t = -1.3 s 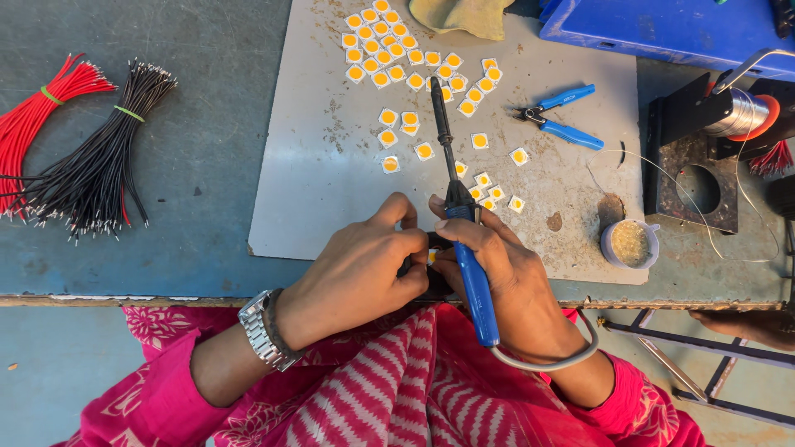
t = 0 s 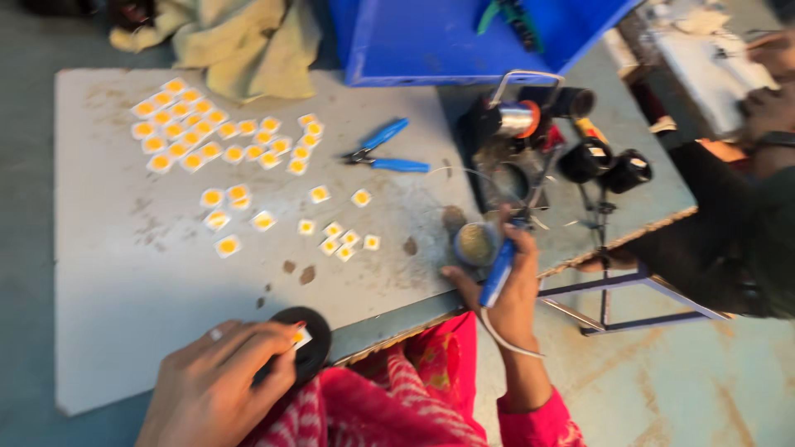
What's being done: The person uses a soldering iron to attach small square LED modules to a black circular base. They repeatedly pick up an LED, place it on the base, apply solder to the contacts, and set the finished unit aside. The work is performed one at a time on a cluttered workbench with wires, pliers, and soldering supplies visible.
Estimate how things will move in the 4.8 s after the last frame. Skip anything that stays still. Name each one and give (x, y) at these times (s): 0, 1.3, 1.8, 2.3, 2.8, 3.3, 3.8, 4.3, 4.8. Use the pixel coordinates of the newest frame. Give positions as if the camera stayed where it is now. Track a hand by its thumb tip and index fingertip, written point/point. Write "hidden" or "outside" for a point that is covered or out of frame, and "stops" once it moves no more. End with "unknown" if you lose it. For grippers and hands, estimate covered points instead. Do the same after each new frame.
blue-handled soldering iron: (517, 230) (395, 263) (392, 268) (394, 265) (516, 213) (530, 243) (439, 278) (479, 291) (438, 311)
small blue cup of flux: (475, 243) (309, 336) (304, 344) (305, 344) (434, 250) (458, 271) stops
left hand: (287, 350)/(284, 341) (302, 346)/(293, 338) (306, 344)/(293, 339) (307, 342)/(297, 334) (300, 341)/(295, 333) (298, 342)/(294, 335) (300, 347)/(291, 344) stops
right hand: (447, 270)/(507, 232) (359, 358)/(383, 317) (356, 370)/(381, 323) (358, 365)/(383, 317) (440, 274)/(499, 239) (450, 277)/(508, 263) (399, 327)/(436, 306) (515, 336)/(518, 286) (436, 307)/(433, 293)

